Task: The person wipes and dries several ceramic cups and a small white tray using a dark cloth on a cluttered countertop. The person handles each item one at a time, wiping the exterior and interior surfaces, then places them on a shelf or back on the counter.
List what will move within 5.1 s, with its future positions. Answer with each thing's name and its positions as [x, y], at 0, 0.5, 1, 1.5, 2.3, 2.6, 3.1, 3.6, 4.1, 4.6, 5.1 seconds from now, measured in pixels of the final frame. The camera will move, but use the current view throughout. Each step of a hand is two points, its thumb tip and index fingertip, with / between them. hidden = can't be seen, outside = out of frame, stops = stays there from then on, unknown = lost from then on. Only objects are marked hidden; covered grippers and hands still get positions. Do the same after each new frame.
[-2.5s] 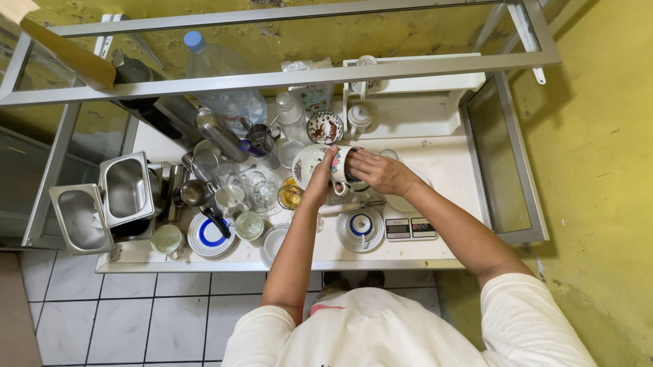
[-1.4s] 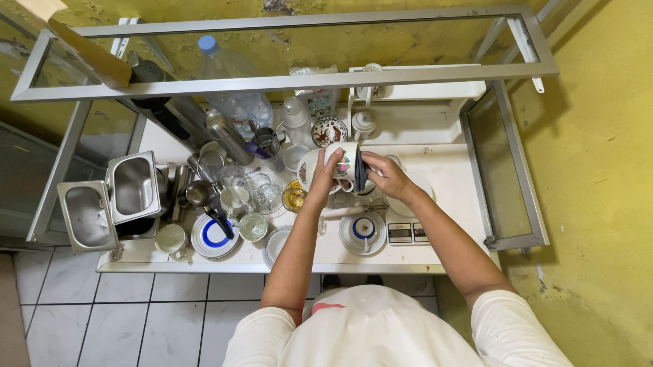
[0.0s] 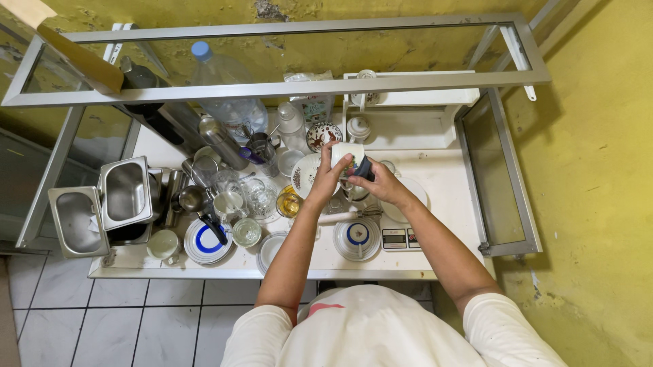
white floral ceramic cup: [347, 156] [354, 160] [351, 162] [352, 165] [346, 156] [336, 154] [334, 158] [340, 160] [338, 162] [334, 158] [342, 157]
dark gray cloth: [363, 169] [375, 161] [369, 170] [375, 173] [371, 160] [377, 159] [371, 161] [366, 159] [352, 179] stops
left hand: [349, 155]/[340, 142] [356, 163]/[346, 143] [341, 148]/[350, 159] [359, 169]/[346, 145] [348, 160]/[339, 139] [346, 161]/[327, 136] [334, 159]/[326, 139] [339, 159]/[334, 141] [338, 153]/[337, 144] [333, 149]/[334, 141] [342, 150]/[337, 141]
right hand: [351, 181]/[350, 168] [355, 177]/[353, 162] [349, 183]/[354, 167] [368, 167]/[357, 163] [351, 174]/[357, 153] [364, 163]/[373, 152] [373, 156]/[381, 149] [359, 160]/[366, 155] [345, 189]/[345, 163] [356, 173]/[350, 151] [343, 185]/[354, 178]

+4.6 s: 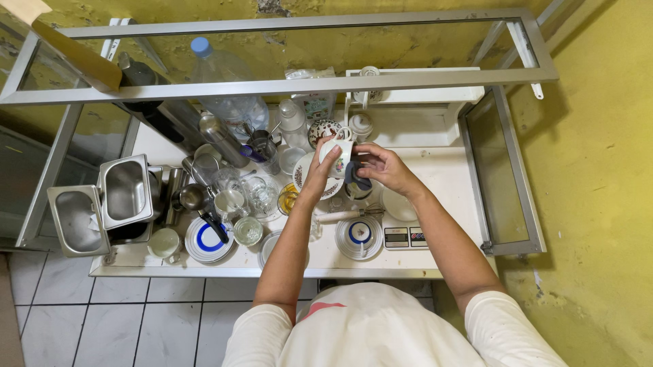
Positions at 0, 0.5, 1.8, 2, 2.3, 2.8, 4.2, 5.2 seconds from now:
white floral ceramic cup: [337, 157] [344, 156] [352, 158] [350, 156] [345, 155] [349, 155] [342, 154] [339, 159]
dark gray cloth: [356, 174] [357, 175] [370, 172] [366, 174] [359, 173] [360, 170] [346, 176] [350, 168]
left hand: [336, 149]/[336, 140] [345, 149]/[339, 140] [358, 167]/[351, 141] [353, 163]/[345, 141] [345, 157]/[342, 141] [340, 139]/[327, 138] [325, 136]/[338, 139] [326, 138]/[340, 142]
right hand: [359, 173]/[353, 150] [345, 184]/[356, 177] [364, 161]/[356, 160] [357, 168]/[349, 163] [348, 178]/[346, 167] [348, 174]/[348, 171] [347, 181]/[343, 165] [355, 183]/[350, 171]

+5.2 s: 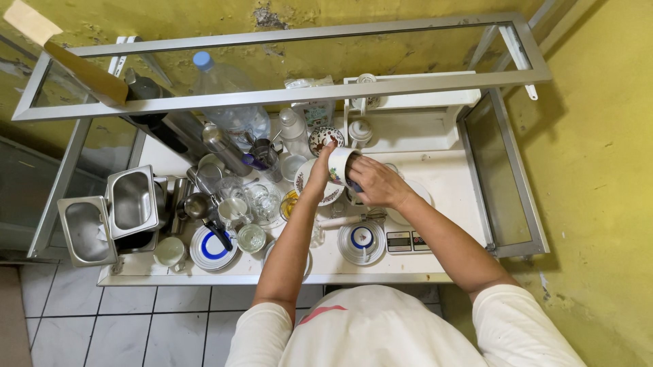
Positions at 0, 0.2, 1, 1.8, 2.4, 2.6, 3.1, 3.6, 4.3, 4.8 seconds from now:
white floral ceramic cup: [342, 166] [345, 166] [352, 176] [342, 161] [350, 161] [358, 168] [352, 170] [356, 169] [356, 167] [356, 163]
dark gray cloth: [353, 174] [357, 181] [371, 170] [362, 159] [374, 157] [381, 158] [379, 166] [383, 154] [369, 156] [371, 156]
left hand: [329, 145]/[342, 149] [330, 147]/[341, 150] [354, 169]/[353, 170] [350, 157]/[352, 152] [364, 165]/[359, 154] [369, 172]/[359, 157] [346, 170]/[352, 156] [354, 165]/[359, 160] [352, 160]/[360, 159] [343, 154]/[357, 151]
right hand: [358, 189]/[353, 177] [355, 197]/[354, 179] [364, 194]/[359, 177] [356, 171]/[366, 148] [371, 155]/[377, 165] [374, 142]/[379, 154] [380, 151]/[382, 152] [376, 150]/[381, 144] [373, 143]/[366, 142] [373, 149]/[369, 149]

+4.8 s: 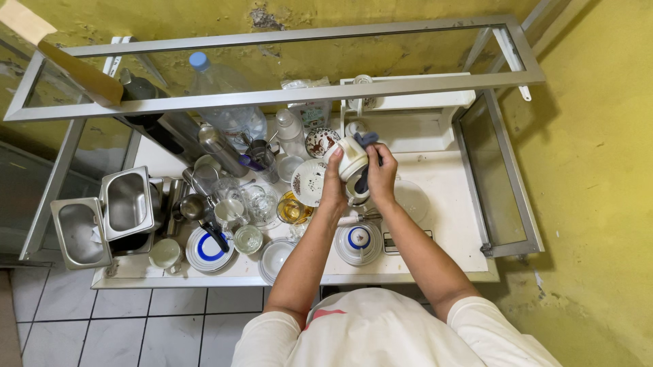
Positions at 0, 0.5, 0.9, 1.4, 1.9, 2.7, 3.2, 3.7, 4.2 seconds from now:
white floral ceramic cup: [351, 160] [337, 151] [341, 158] [342, 157] [347, 171] [348, 168] [356, 165] [354, 163] [351, 170]
dark gray cloth: [366, 153] [357, 155] [364, 160] [365, 162] [361, 155] [363, 158] [369, 154] [371, 152] [364, 167]
left hand: [338, 151]/[352, 147] [339, 144]/[343, 145] [331, 153]/[344, 148] [332, 153]/[343, 147] [353, 172]/[354, 161] [360, 171]/[339, 155] [338, 155]/[338, 155] [365, 172]/[343, 151] [332, 157]/[348, 152]
right hand: [368, 145]/[364, 146] [357, 161]/[358, 156] [364, 165]/[365, 160] [364, 164]/[367, 161] [367, 151]/[357, 144] [370, 149]/[367, 155] [374, 148]/[368, 154] [378, 149]/[369, 157] [369, 164]/[370, 170]

